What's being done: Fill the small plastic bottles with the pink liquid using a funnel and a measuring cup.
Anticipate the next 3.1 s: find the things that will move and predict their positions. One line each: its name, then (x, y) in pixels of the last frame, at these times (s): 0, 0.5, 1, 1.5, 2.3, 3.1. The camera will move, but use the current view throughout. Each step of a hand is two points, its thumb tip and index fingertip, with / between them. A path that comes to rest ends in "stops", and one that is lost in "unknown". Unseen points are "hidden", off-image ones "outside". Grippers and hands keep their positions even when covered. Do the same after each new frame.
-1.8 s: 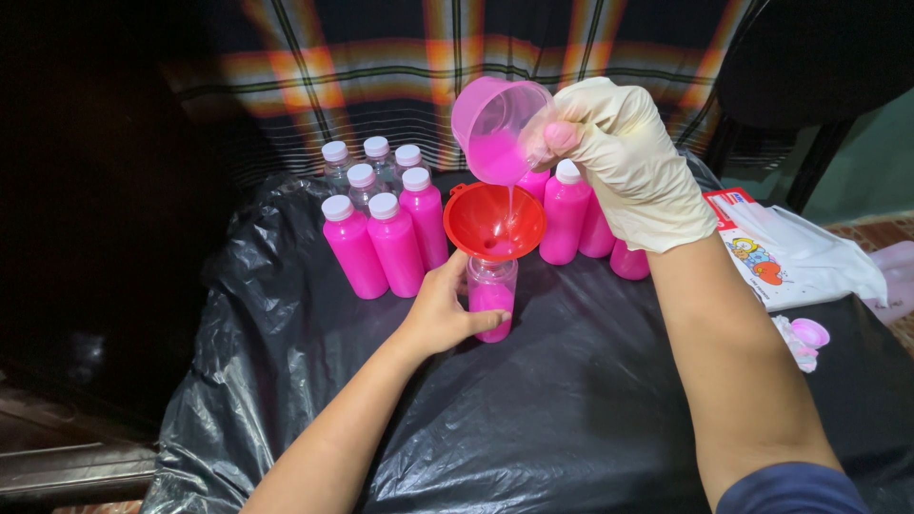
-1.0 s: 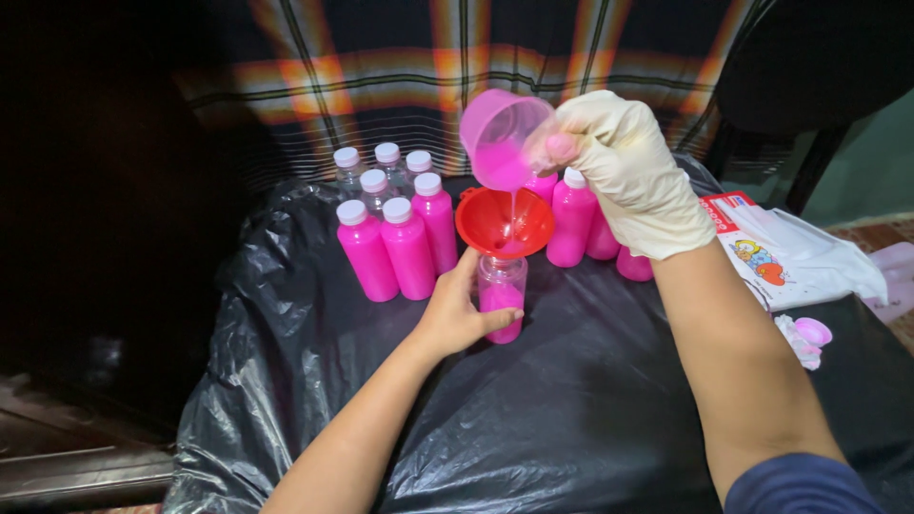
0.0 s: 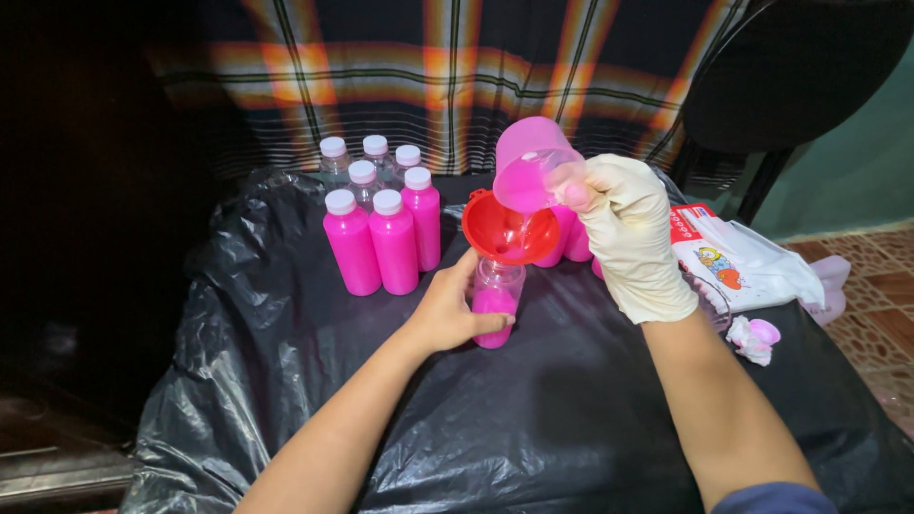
translucent pink measuring cup: (537, 166) (532, 173) (531, 182) (538, 185) (548, 180) (548, 186)
right hand: (554, 177)/(556, 179) (549, 192)/(549, 188) (544, 201)/(558, 195) (550, 194)/(566, 190) (572, 200)/(583, 187) (572, 197)/(599, 181)

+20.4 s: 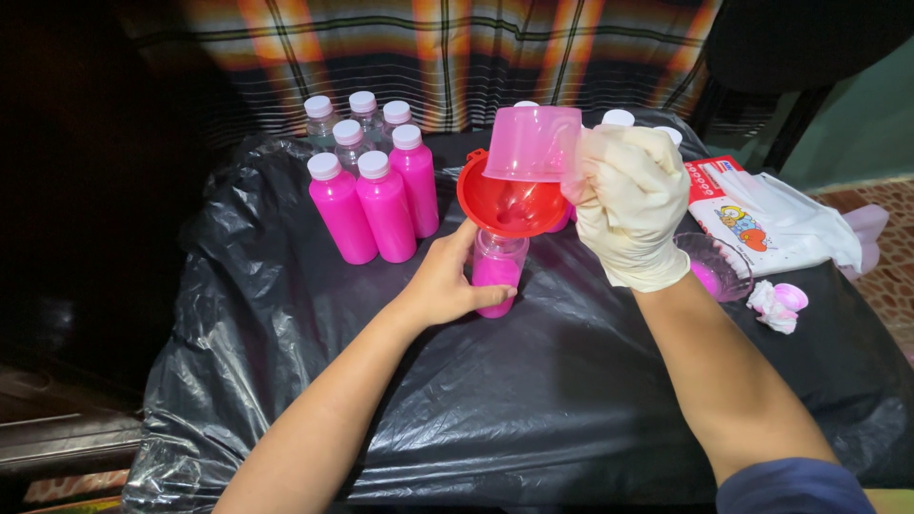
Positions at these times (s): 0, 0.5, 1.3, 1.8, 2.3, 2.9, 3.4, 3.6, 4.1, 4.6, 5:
translucent pink measuring cup: (534, 144) (550, 110) (593, 84) outside outside outside (836, 481) (801, 477) (783, 474) (789, 491) (799, 498)
left hand: (513, 294)/(504, 216) (511, 295)/(503, 213) (514, 295)/(506, 218) (513, 290)/(501, 208) (489, 287)/(500, 207) (484, 286)/(497, 195) (466, 287)/(465, 226) (462, 286)/(461, 221) (458, 277)/(464, 235) (464, 277)/(469, 234) (466, 276)/(472, 235)
right hand: (563, 166)/(570, 154) (578, 126)/(570, 132) (651, 79)/(652, 122) outside outside outside (843, 470)/(834, 466) (809, 466)/(814, 476) (792, 477)/(798, 486) (793, 496)/(805, 510) outside

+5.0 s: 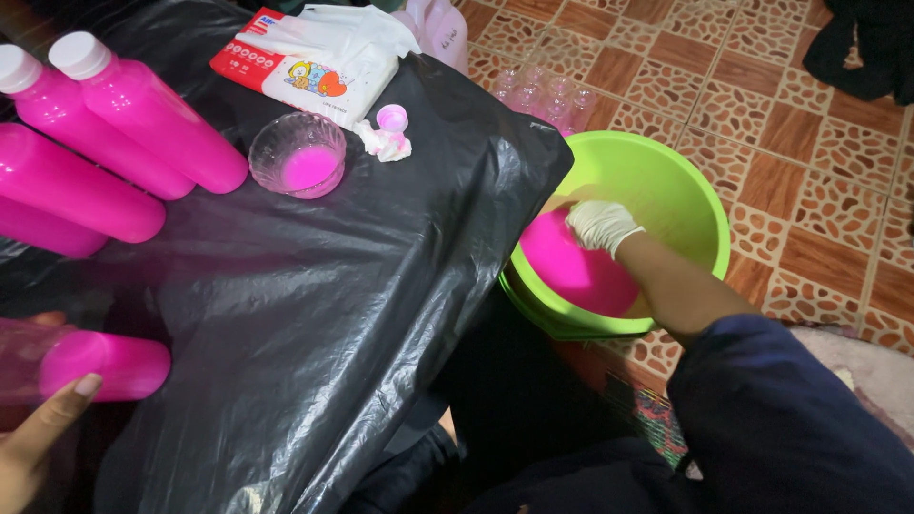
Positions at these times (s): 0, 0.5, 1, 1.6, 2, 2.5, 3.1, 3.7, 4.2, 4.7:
translucent pink measuring cup: (561, 231) (561, 227) (558, 231) (554, 233) (557, 236) (561, 229) (598, 212) (606, 200) (604, 204) (611, 221)
left hand: (91, 377)/(50, 325) (93, 376)/(47, 325) (89, 373)/(47, 321) (93, 374)/(27, 320) (87, 374)/(51, 321) (102, 378)/outside (93, 393)/outside (68, 394)/outside (67, 390)/outside (61, 389)/outside
right hand: (577, 239)/(579, 238) (558, 233)/(568, 231) (563, 234)/(573, 236) (558, 235)/(569, 238) (576, 244)/(566, 242) (576, 222)/(590, 234) (624, 216)/(619, 223) (631, 199)/(629, 218) (630, 206)/(624, 219) (637, 218)/(633, 234)

